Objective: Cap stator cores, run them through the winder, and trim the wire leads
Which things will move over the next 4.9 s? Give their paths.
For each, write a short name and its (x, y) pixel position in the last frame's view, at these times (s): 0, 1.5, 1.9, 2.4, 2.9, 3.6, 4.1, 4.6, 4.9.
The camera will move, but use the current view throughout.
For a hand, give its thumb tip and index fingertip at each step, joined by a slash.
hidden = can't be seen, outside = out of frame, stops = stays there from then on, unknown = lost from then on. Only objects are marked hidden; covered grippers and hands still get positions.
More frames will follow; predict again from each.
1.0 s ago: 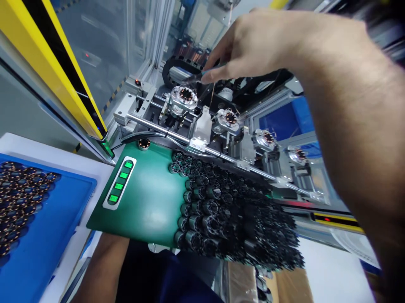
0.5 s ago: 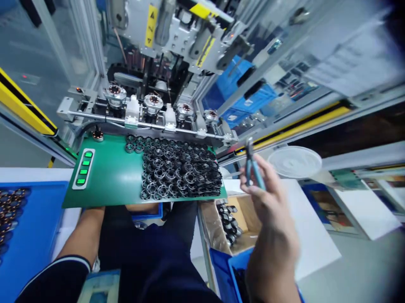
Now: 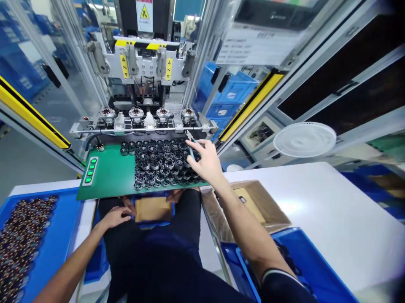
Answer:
copper-wound stator: (108, 112) (105, 102) (110, 148) (104, 169) (109, 161) stops
copper-wound stator: (135, 112) hidden (137, 114) (112, 168) (116, 163) stops
copper-wound stator: (163, 112) (163, 112) (163, 112) (163, 112) (163, 112) (168, 112) (156, 120) (138, 132) (100, 184)
copper-wound stator: (188, 113) (188, 113) (188, 113) (188, 113) (188, 113) (190, 111) (217, 149) (166, 219) (118, 190)
left hand: (139, 216)/(133, 214) (111, 108)/(106, 105) (111, 151)/(107, 156) (105, 173)/(106, 171) (148, 127)/(147, 119) (173, 117)/(163, 114) unknown

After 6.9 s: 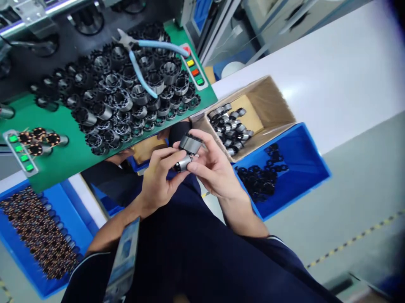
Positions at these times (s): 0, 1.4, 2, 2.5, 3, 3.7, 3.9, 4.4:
black-capped unwound stator core: (182, 162) hidden hidden (65, 170) outside outside outside outside
black-capped unwound stator core: (191, 144) (218, 90) (223, 86) (214, 95) outside outside outside outside
right hand: (186, 167)/(187, 132) (208, 95)/(222, 79) (212, 93)/(225, 75) (204, 100)/(214, 87) outside outside outside outside

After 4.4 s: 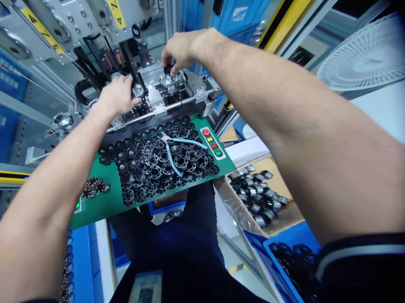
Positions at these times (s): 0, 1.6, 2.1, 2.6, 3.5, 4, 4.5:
black-capped unwound stator core: hidden hidden (272, 191) (279, 210) (216, 222) (241, 182) (240, 163)
right hand: (166, 70)/(172, 59) (263, 193)/(266, 185) (260, 191)/(262, 186) (270, 209)/(258, 201) (211, 225)/(208, 212) (232, 188)/(234, 172) (224, 169)/(235, 157)

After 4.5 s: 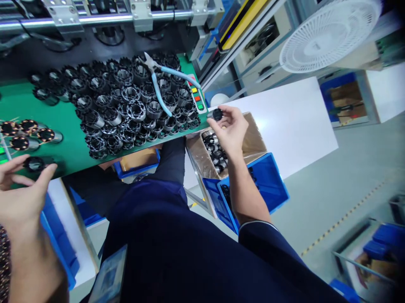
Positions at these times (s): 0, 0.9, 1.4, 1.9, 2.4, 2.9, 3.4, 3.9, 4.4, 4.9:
black-capped unwound stator core: hidden (55, 166) (42, 170) hidden outside outside outside outside outside outside
black-capped unwound stator core: (217, 114) (208, 120) (206, 120) outside outside outside outside outside outside outside
right hand: (203, 120)/(212, 110) (203, 121)/(210, 113) (201, 120)/(209, 115) outside outside outside (20, 27)/outside outside outside (209, 89)/(209, 92)

